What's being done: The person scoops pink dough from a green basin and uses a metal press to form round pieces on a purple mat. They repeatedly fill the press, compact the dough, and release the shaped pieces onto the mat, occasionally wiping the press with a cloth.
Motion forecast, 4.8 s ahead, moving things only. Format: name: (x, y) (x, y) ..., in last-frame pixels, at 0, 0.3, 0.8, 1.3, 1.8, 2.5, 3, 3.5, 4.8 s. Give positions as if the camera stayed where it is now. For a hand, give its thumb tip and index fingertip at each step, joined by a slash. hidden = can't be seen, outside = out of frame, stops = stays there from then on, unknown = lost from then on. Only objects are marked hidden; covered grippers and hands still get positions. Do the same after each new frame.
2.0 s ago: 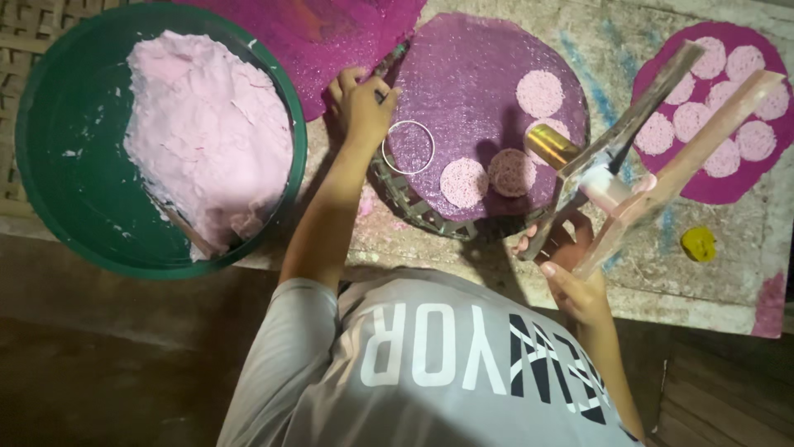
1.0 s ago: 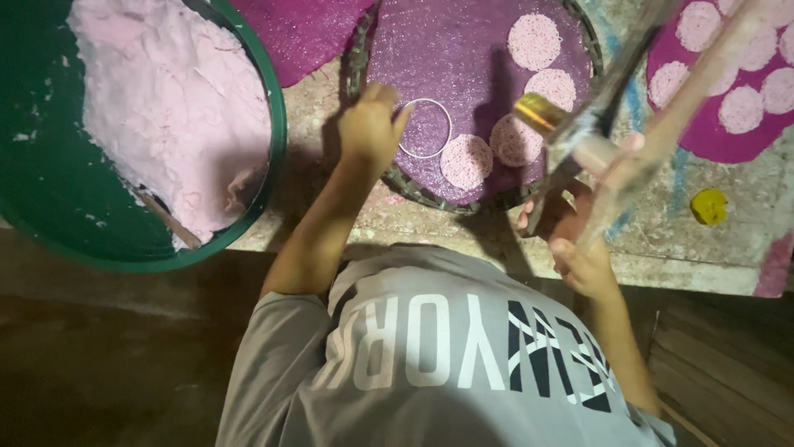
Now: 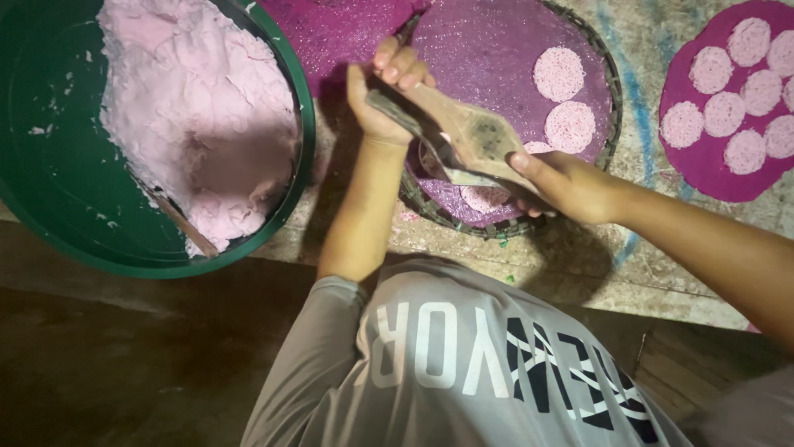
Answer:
wooden dough press with brass nozzle: (474, 139) (487, 126) (473, 133) (481, 120) (495, 103) (614, 135) (643, 154) (514, 110) (452, 63)
white plastic ring: (439, 156) (439, 156) (439, 156) (439, 156) (447, 148) (446, 150) (443, 87) stops
left hand: (351, 65)/(378, 70) (372, 43)/(399, 48) (370, 43)/(387, 56) (380, 27)/(396, 36) (422, 113)/(424, 93) (448, 185)/(440, 103) (438, 102)/(433, 39) (463, 30)/outside outside
right hand: (516, 154)/(519, 201) (529, 144)/(530, 162) (510, 148)/(514, 191) (512, 134)/(522, 174) (534, 136)/(516, 133) (638, 186)/(587, 161) (661, 207)/(621, 170) (566, 136)/(537, 166) (490, 77)/(498, 102)

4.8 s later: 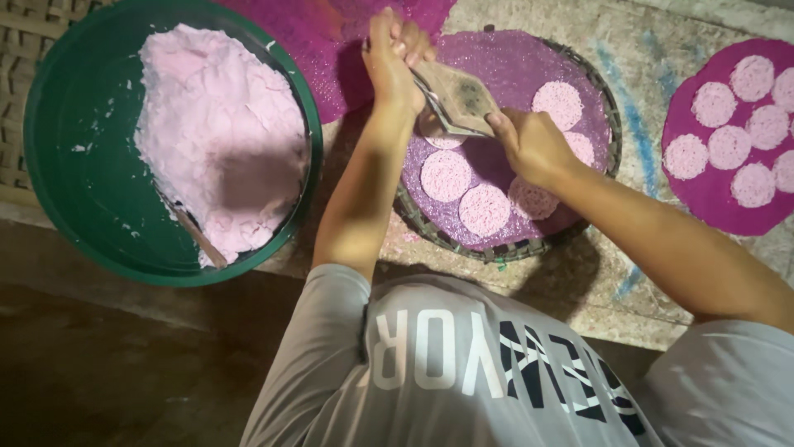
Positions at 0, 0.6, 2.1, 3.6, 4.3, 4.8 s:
wooden dough press with brass nozzle: (457, 99) (631, 117) (653, 177) (238, 383) (85, 227) (82, 216)
wooden-handled knife: (196, 235) (196, 235) (196, 235) (196, 235) (180, 210) (244, 206)
left hand: (388, 13)/(396, 41) (446, 151)/(441, 132) (415, 117)/(431, 80) (191, 397)/(225, 360) (124, 216)/(97, 208) (109, 193)/(66, 187)
right hand: (493, 112)/(501, 134) (660, 166)/(608, 176) (664, 227)/(616, 207) (377, 395)/(402, 350) (193, 239)/(205, 227) (293, 202)/(244, 201)

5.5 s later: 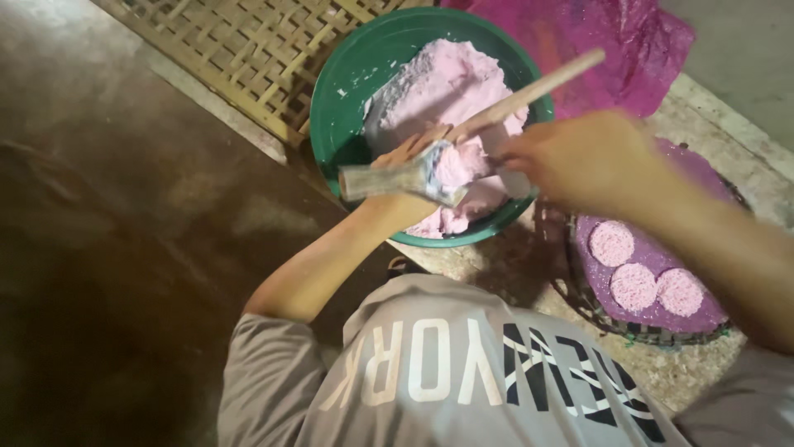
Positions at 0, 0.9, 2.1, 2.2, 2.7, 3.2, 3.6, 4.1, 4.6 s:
wooden dough press with brass nozzle: (444, 171) (392, 126) (406, 121) (373, 105) (574, 206) (605, 292) (719, 250) (674, 190) (678, 189)
wooden-handled knife: (496, 161) (536, 143) (511, 136) (501, 125) (365, 173) stops
left hand: (465, 167)/(452, 130) (424, 142)/(419, 104) (439, 138)/(407, 63) (412, 128)/(385, 65) (520, 240)/(549, 218) (596, 319)/(603, 292) (698, 217)/(762, 184) (657, 66)/(665, 99) (654, 68)/(682, 98)
right hand: (525, 172)/(519, 157) (566, 178)/(567, 139) (522, 134)/(510, 99) (512, 153)/(497, 115) (725, 148)/(715, 67) (640, 329)/(673, 303) (775, 306)/(661, 305) (693, 232)/(656, 257) (701, 223)/(656, 244)

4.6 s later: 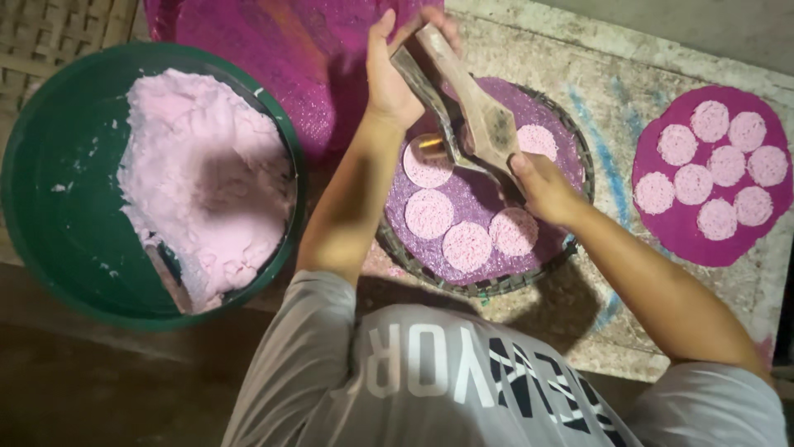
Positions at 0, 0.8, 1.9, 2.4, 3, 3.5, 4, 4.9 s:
wooden dough press with brass nozzle: (481, 129) (555, 155) (605, 189) (612, 191) (625, 207) (614, 276) (612, 265) (612, 265)
white plastic ring: (429, 160) (433, 158) (434, 154) (438, 157) (490, 168) (450, 172) (383, 217) (480, 226)
left hand: (391, 19)/(433, 40) (405, 181)/(420, 158) (437, 183)/(425, 124) (441, 184)/(425, 125) (485, 193)/(474, 121) (446, 186)/(427, 133) (354, 218)/(379, 190) (409, 236)/(396, 198)
right hand: (515, 155)/(500, 182) (578, 210)/(529, 184) (616, 244)/(577, 197) (621, 250)/(577, 207) (627, 262)/(597, 212) (586, 306)/(624, 318) (476, 195)/(503, 152) (325, 198)/(298, 170)

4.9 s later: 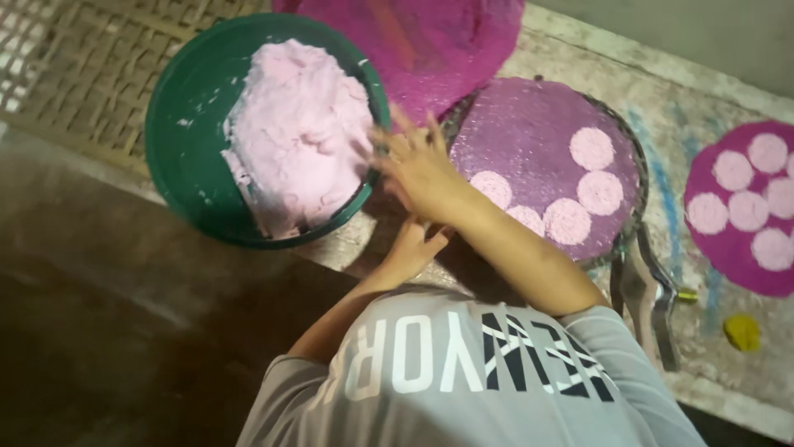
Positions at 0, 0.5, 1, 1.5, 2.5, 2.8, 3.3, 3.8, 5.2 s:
white plastic ring: (509, 230) (561, 243) (698, 277) (524, 196) (534, 209) (486, 216) (479, 190) (492, 189) (489, 170)
round woven tray with purple mat: (540, 174) (545, 168) (536, 145) (467, 62) (461, 54) stops
left hand: (453, 231)/(445, 195) (486, 233)/(436, 166) (451, 190)/(452, 185) (418, 126)/(405, 106) (451, 168)/(424, 152) (485, 194)/(494, 202) (477, 194)/(488, 201) (494, 199)/(500, 202) (481, 190)/(490, 188)
right hand: (383, 181)/(363, 152) (584, 232)/(576, 219) (722, 279)/(729, 259) (549, 197)/(553, 180) (562, 197)/(567, 189) (525, 197)/(526, 187) (505, 212)/(512, 182) (527, 200)/(525, 196) (511, 205)/(509, 202)

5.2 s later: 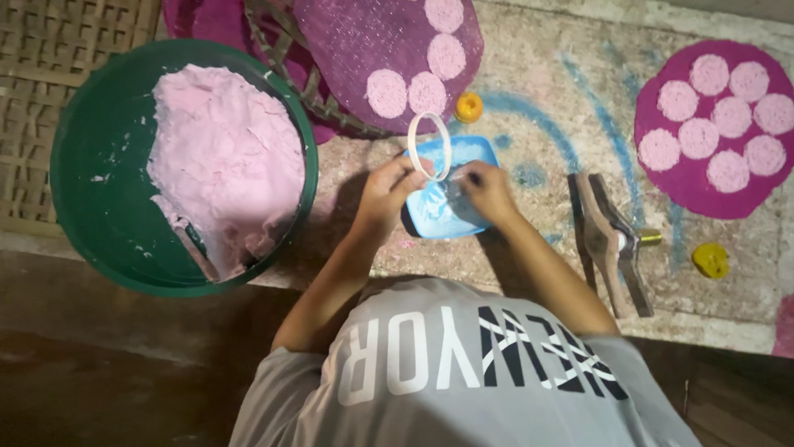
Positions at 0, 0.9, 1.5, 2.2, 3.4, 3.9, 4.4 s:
wooden dough press with brass nozzle: (613, 241) (613, 241) (613, 241) (613, 241) (613, 241) (613, 241) (619, 215)
white plastic ring: (429, 147) (443, 165) (430, 180) (534, 144) (423, 171) (444, 155) (444, 155)
round woven tray with purple mat: (366, 43) (366, 43) (366, 43) (362, 3) (449, 158) (473, 147) (469, 137)
left hand: (420, 174)/(429, 169) (432, 171)/(443, 169) (422, 173)/(433, 178) (352, 84)/(342, 75) (403, 236)/(399, 227) (422, 219)/(429, 210) (392, 167)/(377, 154)
right hand: (458, 178)/(455, 176) (449, 199)/(445, 189) (442, 201)/(441, 191) (529, 179)/(524, 173) (440, 195)/(429, 182) (589, 182)/(599, 165) (598, 207)/(619, 186)

